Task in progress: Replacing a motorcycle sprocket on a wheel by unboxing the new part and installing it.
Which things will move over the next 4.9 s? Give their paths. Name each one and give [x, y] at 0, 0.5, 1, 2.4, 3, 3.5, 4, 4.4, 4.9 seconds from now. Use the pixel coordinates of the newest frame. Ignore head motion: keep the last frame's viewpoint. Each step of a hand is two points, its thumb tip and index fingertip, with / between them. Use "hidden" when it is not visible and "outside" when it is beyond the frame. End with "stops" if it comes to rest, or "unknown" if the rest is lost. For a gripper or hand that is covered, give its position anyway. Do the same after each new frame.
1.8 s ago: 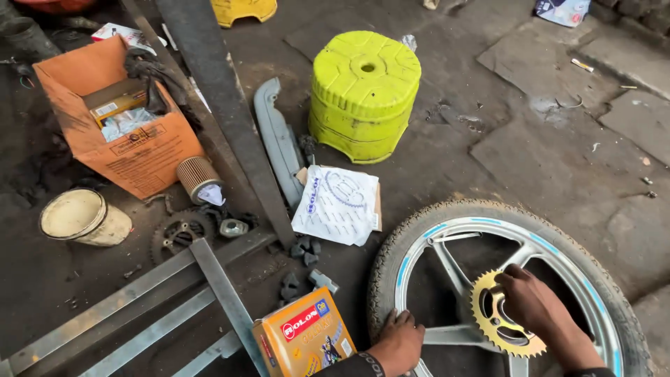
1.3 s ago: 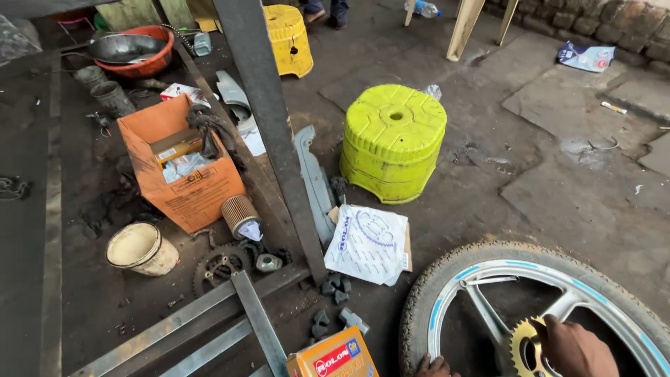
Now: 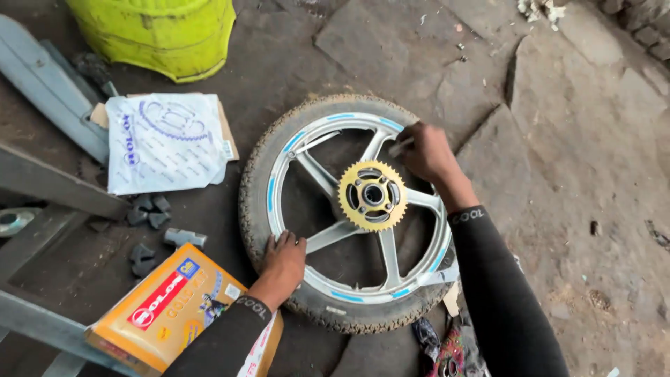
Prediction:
motorcycle wheel with silver rim and tyre: [356, 209] [356, 209] [356, 209] [356, 209] [356, 209] [340, 204] [338, 188] stops
gold sprocket on hub carrier: [373, 196] [373, 196] [373, 196] [373, 196] [373, 196] [355, 192] [336, 177] stops
tubular metal socket: [399, 148] [382, 175] [382, 174] [383, 168] [383, 168] [340, 182] [379, 162] [406, 147] [330, 147]
silver spanner: [317, 141] [317, 141] [317, 141] [317, 141] [317, 141] [317, 141] [317, 141] [317, 141] [292, 149]
left hand: [298, 263]/[301, 240] [296, 269]/[301, 233] [298, 266]/[302, 232] [301, 266]/[303, 231] [302, 257]/[304, 229] [308, 259]/[305, 237] [315, 234]/[311, 207] [304, 220]/[296, 225] [331, 144]/[330, 145]
right hand: [403, 150]/[399, 138] [391, 180]/[378, 176] [384, 167]/[390, 168] [392, 164]/[392, 160] [393, 159]/[402, 162] [347, 184]/[341, 172] [338, 204]/[334, 201] [411, 157]/[396, 141] [359, 162]/[344, 147]

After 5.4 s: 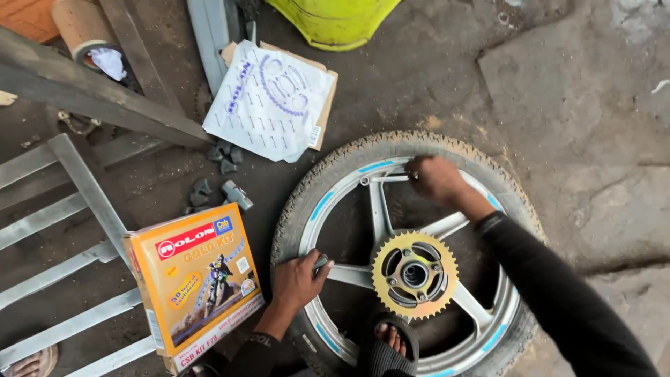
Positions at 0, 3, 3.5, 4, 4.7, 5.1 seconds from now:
tubular metal socket: [319, 263] [435, 264] [423, 281] [384, 260] [392, 267] [402, 263]
silver spanner: [389, 179] hidden [457, 314] [427, 272] [432, 277] [439, 282]
left hand: [329, 262]/[316, 260] [439, 277]/[433, 263] [434, 292]/[424, 280] [395, 264]/[387, 261] [398, 274]/[392, 266] [401, 272]/[403, 262]

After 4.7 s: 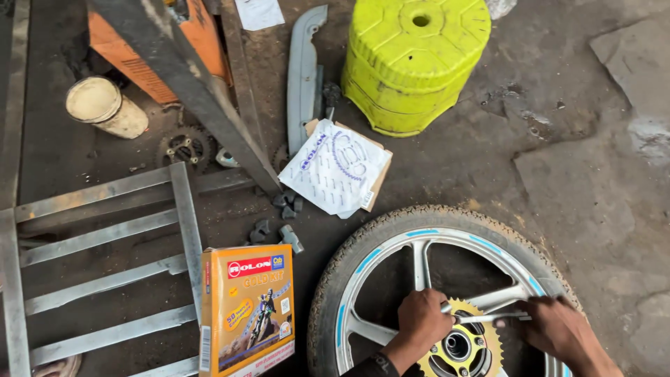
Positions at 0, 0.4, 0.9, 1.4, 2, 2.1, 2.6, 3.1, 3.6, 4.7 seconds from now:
tubular metal socket: [445, 308] [455, 305] [453, 303] [456, 309] hidden hidden hidden [454, 273] hidden hidden
silver spanner: [490, 317] [494, 326] [486, 333] [485, 345] [489, 310] [490, 308] [492, 298] [485, 293] [496, 297] [507, 314]
left hand: [452, 315]/[444, 307] [454, 314]/[455, 305] [456, 306]/[455, 300] [456, 314]/[457, 307] [456, 308]/[453, 302] [454, 303]/[452, 300] [447, 298]/[441, 291] [473, 274]/[463, 272] [493, 293]/[479, 294] [489, 303]/[492, 300]
right hand: [508, 324]/[525, 322] [515, 338]/[531, 325] [503, 348]/[523, 358] [495, 359]/outside [520, 311]/[523, 295] [511, 297]/[513, 281] [513, 297]/[517, 273] [498, 297]/[517, 277] [502, 300]/[509, 282] [501, 307]/[521, 301]

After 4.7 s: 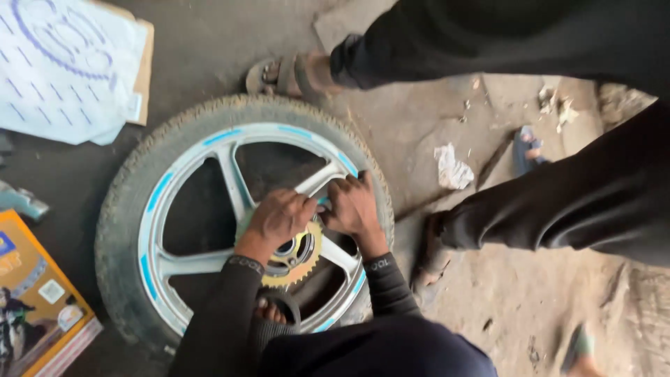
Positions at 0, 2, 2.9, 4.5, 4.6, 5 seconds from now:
silver spanner: [320, 208] hidden [60, 330] hidden hidden hidden
left hand: [303, 204]/[305, 201] [276, 224]/[275, 225] [273, 236]/[269, 235] [248, 248]/[247, 237] [247, 248]/[248, 239] [250, 259]/[250, 251]

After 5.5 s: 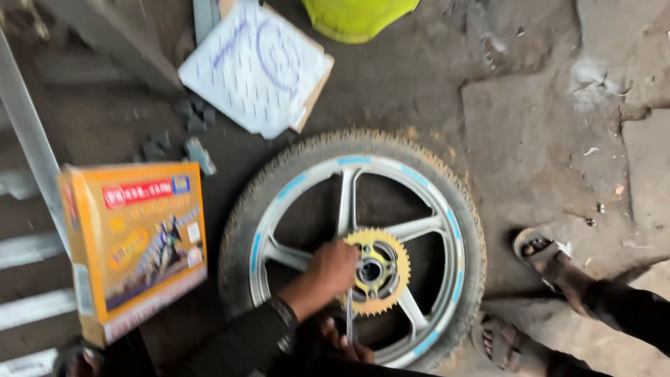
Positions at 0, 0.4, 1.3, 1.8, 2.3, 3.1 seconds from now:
silver spanner: [349, 317] [379, 304] [366, 308] [364, 309] [362, 311] [397, 320]
left hand: [349, 267]/[352, 265] [351, 268]/[349, 261] [352, 264]/[352, 266] [352, 281]/[353, 284] [368, 264]/[369, 265] [371, 288]/[372, 288]
right hand: [351, 358]/[348, 370] [398, 323]/[398, 339] [375, 326]/[387, 340] unknown

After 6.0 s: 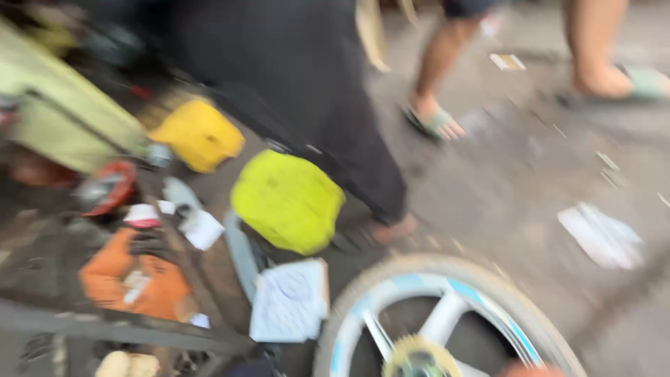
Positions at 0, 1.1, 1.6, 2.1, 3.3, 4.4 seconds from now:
motorcycle wheel with silver rim and tyre: [445, 351] [436, 358] outside stops
gold sprocket on hub carrier: [421, 363] outside outside stops
right hand: [550, 365]/[527, 346] outside outside outside outside outside

